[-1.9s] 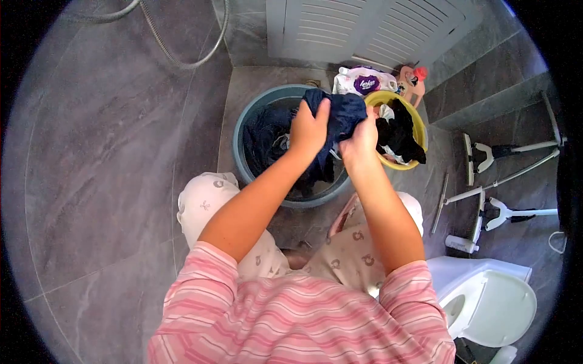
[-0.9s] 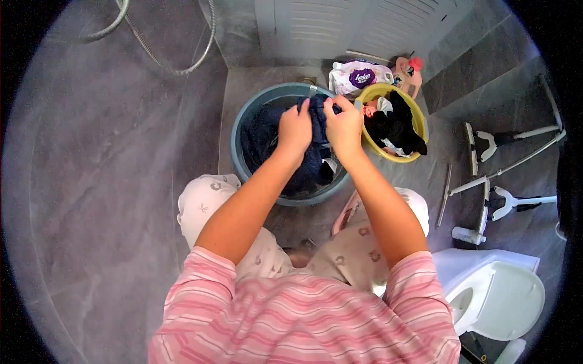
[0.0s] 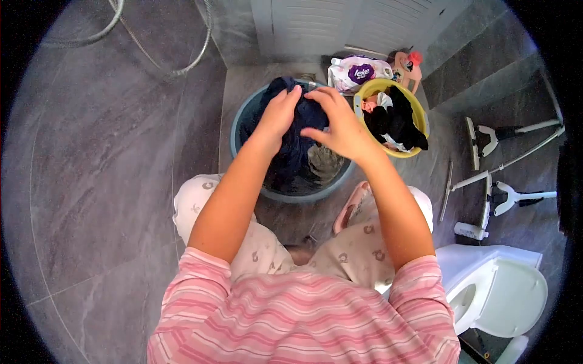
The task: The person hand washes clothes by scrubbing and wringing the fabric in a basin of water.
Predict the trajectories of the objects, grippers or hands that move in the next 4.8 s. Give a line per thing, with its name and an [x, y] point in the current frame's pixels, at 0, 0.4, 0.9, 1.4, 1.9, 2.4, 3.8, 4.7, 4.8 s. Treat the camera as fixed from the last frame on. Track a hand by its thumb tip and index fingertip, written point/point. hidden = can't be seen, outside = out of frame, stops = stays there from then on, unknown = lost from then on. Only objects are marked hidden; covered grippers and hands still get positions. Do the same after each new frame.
navy garment with white logo: [296, 127] [321, 134] [330, 127] [304, 137] [301, 143] [302, 146] [301, 155] [304, 130] [304, 126]
left hand: [297, 86]/[306, 92] [301, 110]/[288, 111] [291, 126]/[293, 126] [251, 99]/[255, 99] [257, 111]/[258, 115] [268, 116]/[264, 120] [281, 143]/[279, 135] [282, 110]/[271, 106] [289, 110]/[279, 108]
right hand: [308, 130]/[312, 96] [337, 98]/[349, 87] [364, 91]/[371, 81] [366, 125]/[365, 116] [352, 129]/[348, 116] [339, 133]/[343, 133] [325, 151]/[323, 141] [339, 124]/[347, 118] [332, 123]/[338, 118]

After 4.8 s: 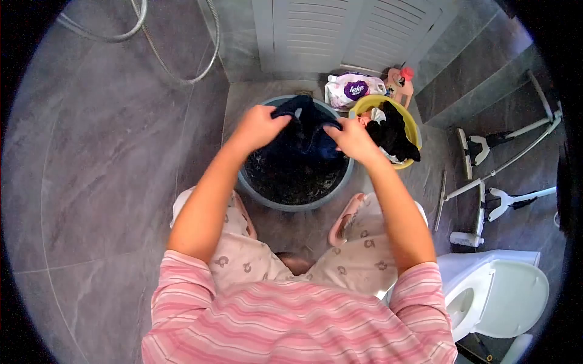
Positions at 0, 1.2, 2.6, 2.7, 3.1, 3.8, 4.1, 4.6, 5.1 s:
navy garment with white logo: [301, 135] [329, 83] [322, 98] [328, 97] [304, 86] [318, 125] [313, 123] [291, 131] [293, 133]
left hand: [287, 119]/[279, 118] [284, 113]/[283, 106] [287, 95]/[292, 88] [293, 101]/[299, 99] [270, 75]/[290, 67] [304, 125]/[310, 112] [298, 121]/[306, 108] [288, 112]/[301, 112] [292, 121]/[302, 113]
right hand: [325, 132]/[331, 128] [380, 68]/[377, 67] [349, 89]/[345, 80] [352, 85]/[346, 78] [325, 87]/[318, 78] [327, 103]/[307, 107] [325, 103]/[319, 98] [301, 121]/[300, 120] [305, 119]/[301, 119]

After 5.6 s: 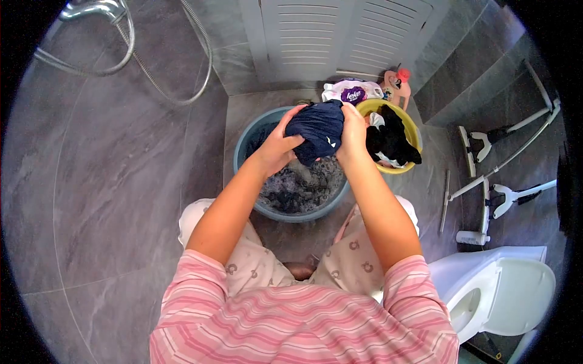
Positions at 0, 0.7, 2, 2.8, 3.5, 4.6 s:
navy garment with white logo: [317, 129] [308, 140] [292, 144] [317, 145] [395, 136] [371, 115]
left hand: [305, 134]/[308, 109] [306, 151]/[305, 144] [285, 128]/[300, 130] [302, 126]/[305, 130] [395, 136]/[394, 117] [338, 116]/[337, 104]
right hand: [340, 108]/[333, 102] [315, 114]/[295, 126] [292, 135]/[302, 133] [333, 126]/[337, 131] [399, 136]/[415, 141] [348, 107]/[349, 93]

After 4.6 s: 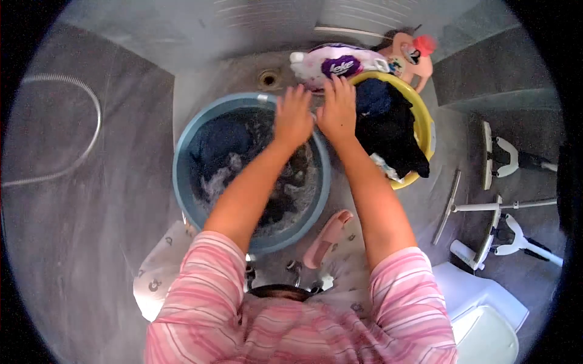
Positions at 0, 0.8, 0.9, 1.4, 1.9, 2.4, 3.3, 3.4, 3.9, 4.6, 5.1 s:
dark denim jeans: [228, 150] [238, 157] [237, 158] [248, 170] [242, 187] [230, 213] [247, 191] [239, 190] [209, 210] [220, 208] [251, 192]
left hand: [309, 114]/[308, 93] [213, 159]/[207, 151] [212, 161]/[205, 155] [231, 189]/[217, 178] [249, 229]/[253, 207] [181, 206]/[183, 188] [215, 161]/[211, 160] [195, 161]/[194, 158] [126, 229]/[130, 223] [157, 218]/[159, 212] [190, 213]/[188, 207]
right hand: [325, 104]/[327, 81] [264, 195]/[264, 174] [268, 194]/[268, 176] [279, 203]/[280, 200] [285, 216]/[283, 208] [248, 235]/[249, 235] [279, 226]/[274, 228] [276, 222]/[266, 221] [226, 230]/[212, 186] [212, 238]/[215, 219] [280, 180]/[289, 165]

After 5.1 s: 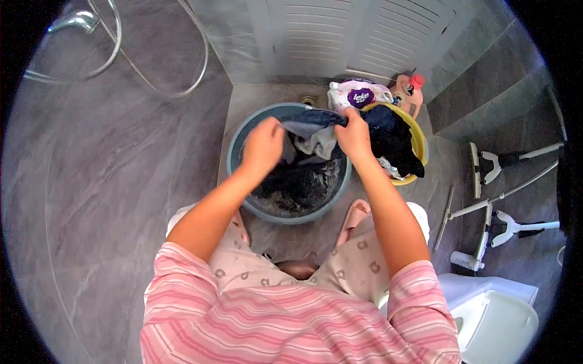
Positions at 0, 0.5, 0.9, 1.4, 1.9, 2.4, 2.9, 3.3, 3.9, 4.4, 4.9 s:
dark denim jeans: [308, 146] [311, 154] [325, 169] [330, 155] [305, 156] [298, 161] [316, 161] [317, 155] [299, 161] [277, 165] [271, 140]
left hand: [281, 129]/[278, 129] [268, 159]/[272, 149] [295, 186]/[305, 171] [276, 145]/[271, 142] [245, 143]/[236, 136] [255, 157]/[256, 172] [288, 171]/[284, 172] [285, 148]/[278, 143] [305, 160]/[297, 150] [267, 130]/[268, 130] [255, 97]/[266, 109]
right hand: [337, 125]/[343, 116] [337, 131]/[350, 127] [353, 148]/[369, 147] [393, 125]/[402, 126] [375, 127]/[380, 127] [342, 128]/[345, 125] [353, 126]/[357, 125] [362, 117]/[364, 115] [316, 124]/[313, 120] [299, 200]/[314, 164] [277, 178]/[287, 171]

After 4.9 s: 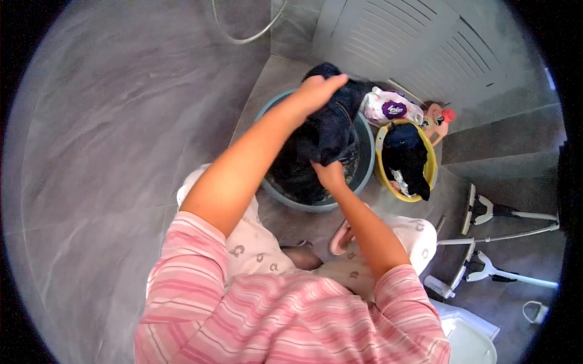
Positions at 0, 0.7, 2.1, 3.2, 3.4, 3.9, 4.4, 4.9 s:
dark denim jeans: [328, 123] [349, 145] [334, 131] [333, 129] [337, 120] [349, 123] [366, 133] [353, 148]
left hand: [345, 77]/[343, 92] [309, 194]/[294, 175] [341, 85]/[349, 91] [328, 95]/[328, 97] [336, 73]/[339, 75] [329, 82]/[334, 81] [362, 174]/[365, 120] [301, 128]/[309, 115]
right hand: [313, 160]/[322, 157] [382, 118]/[372, 116] [336, 151]/[340, 152] [372, 106]/[359, 103] [357, 125]/[353, 110] [394, 121]/[387, 116] [422, 109]/[415, 109] [418, 129]/[413, 126]

